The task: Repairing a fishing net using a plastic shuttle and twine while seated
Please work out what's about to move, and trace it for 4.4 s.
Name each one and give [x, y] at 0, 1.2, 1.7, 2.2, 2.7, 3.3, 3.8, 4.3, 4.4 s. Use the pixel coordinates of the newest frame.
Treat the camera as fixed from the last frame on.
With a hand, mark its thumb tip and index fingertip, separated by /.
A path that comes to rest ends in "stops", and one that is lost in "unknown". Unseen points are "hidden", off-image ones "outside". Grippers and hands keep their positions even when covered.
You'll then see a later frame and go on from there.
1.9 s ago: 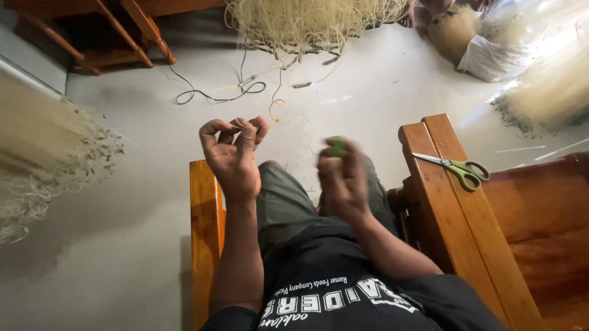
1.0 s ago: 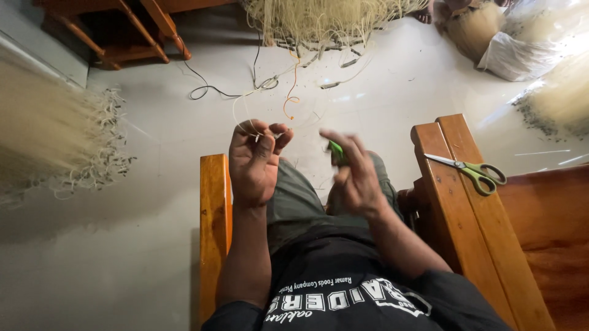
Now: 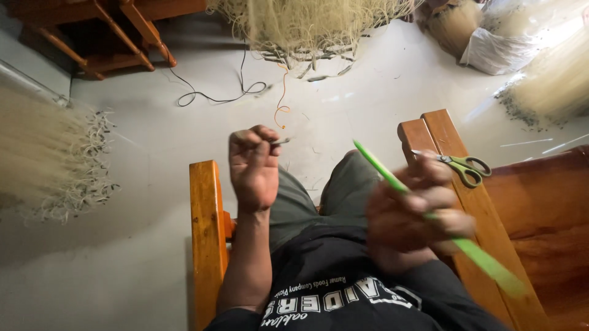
green plastic netting shuttle: [433, 217] [316, 133] [306, 185] [392, 246] [346, 189] [448, 201] [450, 246] [332, 124] [318, 117]
fishing net edge cord with metal sinkers: [274, 142] [273, 157] [287, 159] [285, 153] [283, 165] [261, 160] [256, 140] [249, 148] [249, 149]
left hand: [266, 141]/[257, 141] [284, 164]/[255, 148] [282, 158]/[277, 151] [277, 163]/[267, 156] [275, 169]/[268, 163] [254, 155]/[243, 156] [284, 146]/[259, 144] [234, 132]/[233, 139] [235, 133]/[232, 138]
right hand: [437, 248]/[427, 224] [296, 140]/[289, 136] [305, 183]/[300, 170] [411, 253]/[394, 252] [356, 192]/[329, 183] [470, 212]/[442, 213] [442, 256]/[483, 238] [306, 137]/[300, 126] [291, 132]/[289, 117]

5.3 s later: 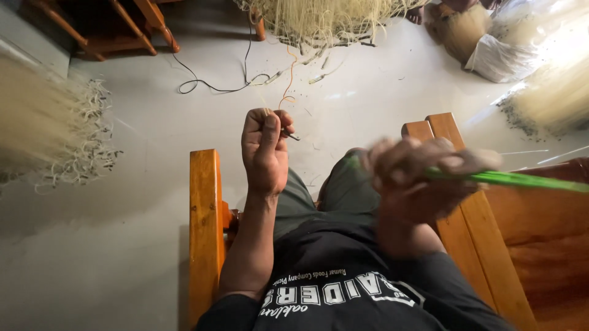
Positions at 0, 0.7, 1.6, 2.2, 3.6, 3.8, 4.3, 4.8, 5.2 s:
green plastic netting shuttle: [474, 176] [341, 174] [443, 142] [312, 132] [444, 191] [377, 131] [320, 118] [415, 204] [373, 172]
fishing net edge cord with metal sinkers: [285, 133] [288, 138] [275, 135] [281, 142] [279, 128] [281, 132] [289, 136] [301, 130] [279, 142]
left hand: [272, 119]/[275, 124] [297, 122]/[275, 130] [270, 136]/[255, 133] [275, 144]/[264, 141] [272, 125]/[270, 120] [284, 135]/[275, 127] [291, 139]/[281, 134] [307, 135]/[295, 132] [290, 145]/[270, 142]
right hand: [477, 176]/[424, 177] [312, 161]/[301, 153] [451, 155]/[411, 123] [315, 128]/[317, 121] [447, 194]/[438, 184] [381, 140]/[375, 128] [318, 114]/[331, 102] [386, 182]/[392, 181] [375, 186]/[368, 176]

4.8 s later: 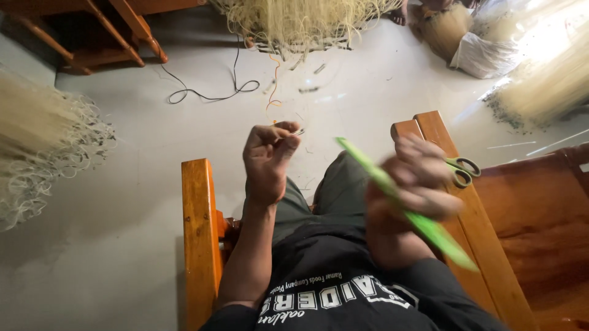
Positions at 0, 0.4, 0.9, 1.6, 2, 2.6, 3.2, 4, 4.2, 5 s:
green plastic netting shuttle: [405, 202] [364, 172] [344, 147] [338, 157] [350, 226] [365, 228] [335, 228] [328, 253] [347, 130] [288, 151]
fishing net edge cord with metal sinkers: [291, 134] [269, 147] [278, 152] [290, 150] [298, 147] [287, 153] [288, 165] [269, 147] [261, 147] [274, 135]
left hand: [297, 139]/[285, 137] [280, 149]/[260, 148] [304, 161]/[268, 149] [285, 154]/[277, 146] [294, 154]/[285, 149] [284, 161]/[274, 155] [284, 171]/[272, 162] [264, 144]/[264, 148] [250, 133]/[251, 143] [280, 131]/[276, 136]
right hand: [375, 182]/[381, 181] [367, 186]/[360, 177] [333, 150]/[330, 142] [319, 176]/[314, 159] [345, 256]/[350, 253] [353, 233]/[348, 221] [337, 229]/[321, 228] [312, 266]/[308, 262] [314, 143]/[312, 141] [290, 142]/[289, 124]

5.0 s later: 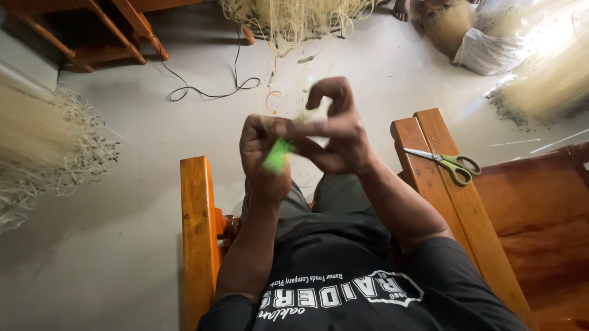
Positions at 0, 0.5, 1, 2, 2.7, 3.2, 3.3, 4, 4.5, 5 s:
green plastic netting shuttle: [283, 147] [414, 229] [369, 184] [327, 149] [339, 122] [355, 176] [339, 177] [325, 165] [313, 153] [310, 142]
fishing net edge cord with metal sinkers: [271, 131] [276, 130] [287, 132] [312, 151] [318, 147] [321, 148] [322, 146] [273, 146] [289, 152] [290, 149]
left hand: [277, 127]/[274, 132] [281, 123]/[274, 132] [294, 123]/[283, 114] [335, 168]/[311, 148] [341, 172]/[324, 140] [338, 150]/[325, 137] [335, 146]/[327, 138] [295, 135]/[282, 141] [309, 152]/[292, 151] [308, 149]/[297, 145]
right hand: [286, 138]/[285, 120] [425, 243]/[406, 235] [376, 190]/[353, 190] [335, 158]/[330, 149] [338, 133]/[347, 118] [347, 197]/[359, 193] [333, 204]/[339, 206] [326, 172]/[324, 155] [320, 157]/[312, 157] [326, 158]/[324, 127]

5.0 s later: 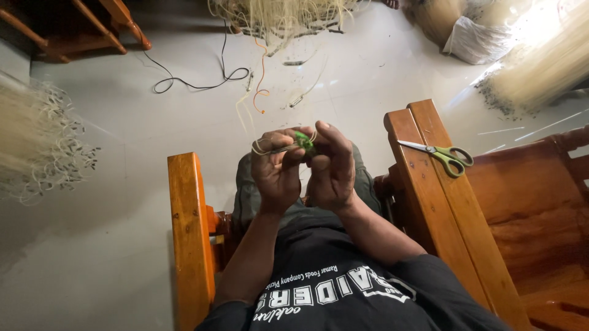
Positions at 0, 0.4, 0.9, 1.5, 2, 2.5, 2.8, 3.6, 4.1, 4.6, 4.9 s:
green plastic netting shuttle: [305, 142] [319, 173] [309, 155] [299, 185] [291, 181] [336, 159] [311, 169] [307, 173] [333, 153] [324, 155] [321, 147]
fishing net edge cord with metal sinkers: [283, 148] [288, 143] [284, 144] [278, 157] [278, 156] [275, 148] [285, 146] [292, 142] [292, 140] [291, 149] [295, 155]
left hand: [302, 148]/[291, 143] [300, 146]/[293, 142] [291, 145]/[287, 141] [298, 176]/[299, 156] [297, 177]/[298, 158] [289, 146]/[288, 147] [292, 149]/[293, 146] [296, 147]/[289, 141] [298, 145]/[291, 134] [288, 152]/[283, 144] [298, 161]/[288, 153]
right hand: [322, 158]/[320, 125] [317, 172]/[306, 160] [311, 165]/[298, 152] [300, 189]/[291, 171] [293, 187]/[287, 175] [335, 170]/[318, 156] [311, 178]/[300, 165] [308, 179]/[297, 165] [337, 160]/[321, 146] [321, 161]/[311, 151] [318, 157]/[310, 151]

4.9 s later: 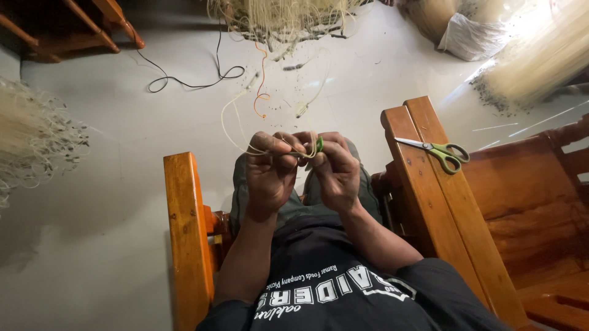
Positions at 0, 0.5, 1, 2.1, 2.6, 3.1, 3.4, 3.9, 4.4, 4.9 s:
green plastic netting shuttle: [318, 145] [325, 159] [323, 121] [347, 129] [345, 218] [337, 247] [309, 243] [401, 223] [323, 257] [400, 211]
fishing net edge cord with metal sinkers: [293, 154] [279, 154] [290, 138] [253, 147] [240, 130] [225, 126] [230, 125] [237, 129] [232, 132] [237, 138]
left hand: [295, 160]/[286, 152] [300, 148]/[295, 146] [304, 144]/[303, 140] [270, 141]/[266, 140] [250, 128]/[245, 125] [237, 124]/[229, 118] [236, 127]/[231, 118] [245, 131]/[242, 121] [237, 132]/[233, 124] [251, 134]/[249, 128]
right hand: [316, 156]/[307, 149] [324, 165]/[315, 151] [315, 134]/[308, 122] [333, 155]/[334, 123] [314, 211]/[299, 203] [310, 241]/[294, 237] [294, 241]/[281, 235] [370, 239]/[340, 219] [298, 255]/[283, 250] [369, 226]/[359, 229]

